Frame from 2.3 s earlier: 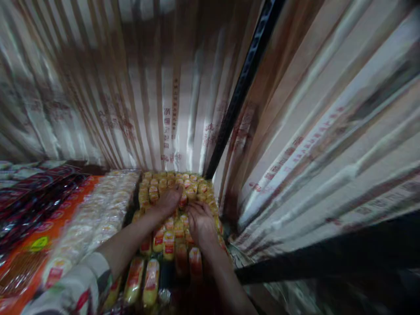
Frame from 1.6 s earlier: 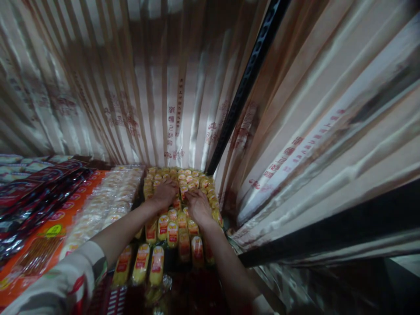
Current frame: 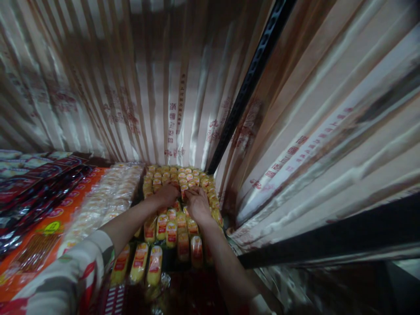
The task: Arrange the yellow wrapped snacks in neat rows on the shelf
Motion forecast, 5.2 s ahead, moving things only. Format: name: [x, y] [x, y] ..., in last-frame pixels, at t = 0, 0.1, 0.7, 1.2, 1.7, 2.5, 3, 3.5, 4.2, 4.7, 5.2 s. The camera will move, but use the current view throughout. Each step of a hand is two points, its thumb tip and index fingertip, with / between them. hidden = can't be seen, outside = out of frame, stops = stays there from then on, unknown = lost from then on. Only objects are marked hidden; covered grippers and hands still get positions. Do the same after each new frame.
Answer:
yellow wrapped snack with red label: hidden [176, 205] [178, 205] [176, 197] [176, 194] [174, 182] hidden hidden hidden hidden hidden
right hand: [188, 201]/[183, 193] [188, 201]/[183, 193] [189, 200]/[183, 195] [189, 200]/[184, 194] [188, 201]/[182, 194] [182, 203]/[179, 203] [195, 184]/[195, 184] [194, 184]/[193, 179] [195, 180]/[194, 179] [200, 185]/[199, 184] [202, 202]/[198, 201]

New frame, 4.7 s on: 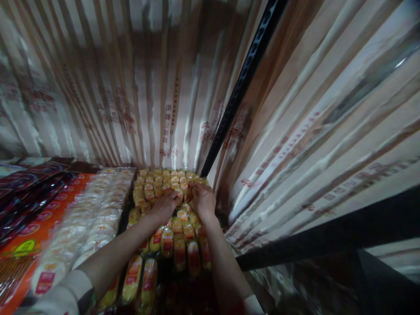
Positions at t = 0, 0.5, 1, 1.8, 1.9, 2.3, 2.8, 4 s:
left hand: [173, 205]/[179, 206] [186, 193]/[186, 195] [187, 189]/[187, 192] [190, 195]/[190, 195] [193, 198]/[192, 200] [194, 200]/[197, 197] [195, 198]/[197, 197] [193, 198]/[198, 193]
right hand: [195, 188]/[193, 187] [197, 206]/[193, 204] [197, 209]/[191, 206] [209, 226]/[212, 212] [207, 231]/[211, 217] [205, 243]/[207, 227] [211, 228]/[214, 214] [207, 216]/[212, 202]

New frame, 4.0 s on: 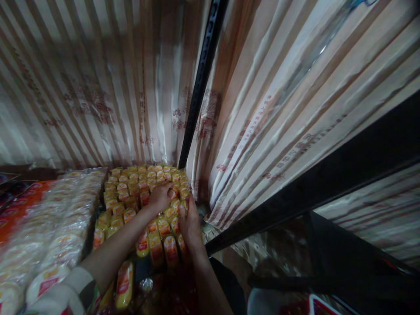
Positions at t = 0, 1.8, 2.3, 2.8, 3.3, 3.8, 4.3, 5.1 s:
left hand: [171, 190]/[176, 184] [169, 191]/[174, 185] [167, 190]/[173, 184] [167, 191]/[173, 183] [167, 191]/[173, 184] [167, 191]/[174, 184] [178, 194]/[178, 198] [180, 191]/[179, 195]
right hand: [184, 205]/[188, 191] [186, 178]/[188, 176] unknown

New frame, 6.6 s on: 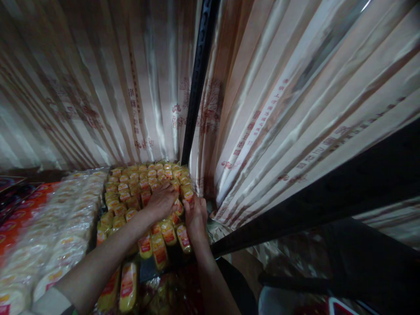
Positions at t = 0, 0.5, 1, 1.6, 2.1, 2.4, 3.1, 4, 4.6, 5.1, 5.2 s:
yellow wrapped snack with red label: [178, 207] [177, 206] [182, 208] hidden hidden hidden [172, 198] stops
left hand: [177, 207]/[177, 202] [176, 204]/[179, 204] [184, 206]/[188, 204] [189, 207]/[196, 195] [187, 205]/[193, 196] [188, 205]/[193, 198] [166, 197]/[166, 194] [167, 194]/[171, 185] [175, 213]/[173, 212] [170, 210]/[173, 211] [170, 206]/[172, 207]
right hand: [187, 201]/[191, 193] [187, 201]/[191, 194] [195, 203]/[195, 197] [195, 211]/[194, 199] [188, 209]/[191, 198] stops

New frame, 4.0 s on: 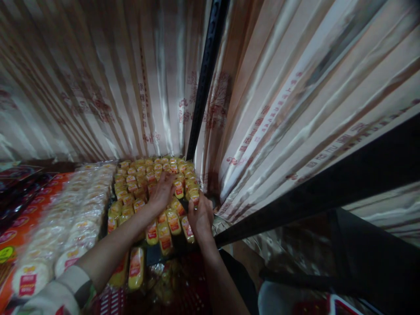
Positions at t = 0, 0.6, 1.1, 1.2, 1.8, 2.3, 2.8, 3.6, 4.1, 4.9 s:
yellow wrapped snack with red label: [177, 207] [177, 207] [177, 207] [181, 206] [181, 194] stops
left hand: [173, 187]/[177, 179] [180, 205]/[178, 204] [176, 202]/[178, 203] [176, 198]/[177, 200] [180, 193]/[186, 184] [177, 193]/[179, 186] [179, 191]/[181, 184] [179, 192]/[179, 191] [179, 196]/[179, 196] [178, 226]/[180, 229]

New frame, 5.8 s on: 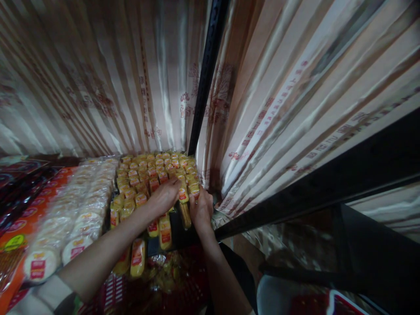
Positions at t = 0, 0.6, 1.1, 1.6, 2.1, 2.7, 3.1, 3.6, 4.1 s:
left hand: [176, 191]/[181, 192] [180, 194]/[184, 194] [181, 194]/[184, 193] [167, 185]/[168, 186] [167, 187]/[166, 185] [168, 181]/[170, 180] [168, 179]/[171, 179] [170, 184]/[172, 178] [166, 185]/[166, 186]

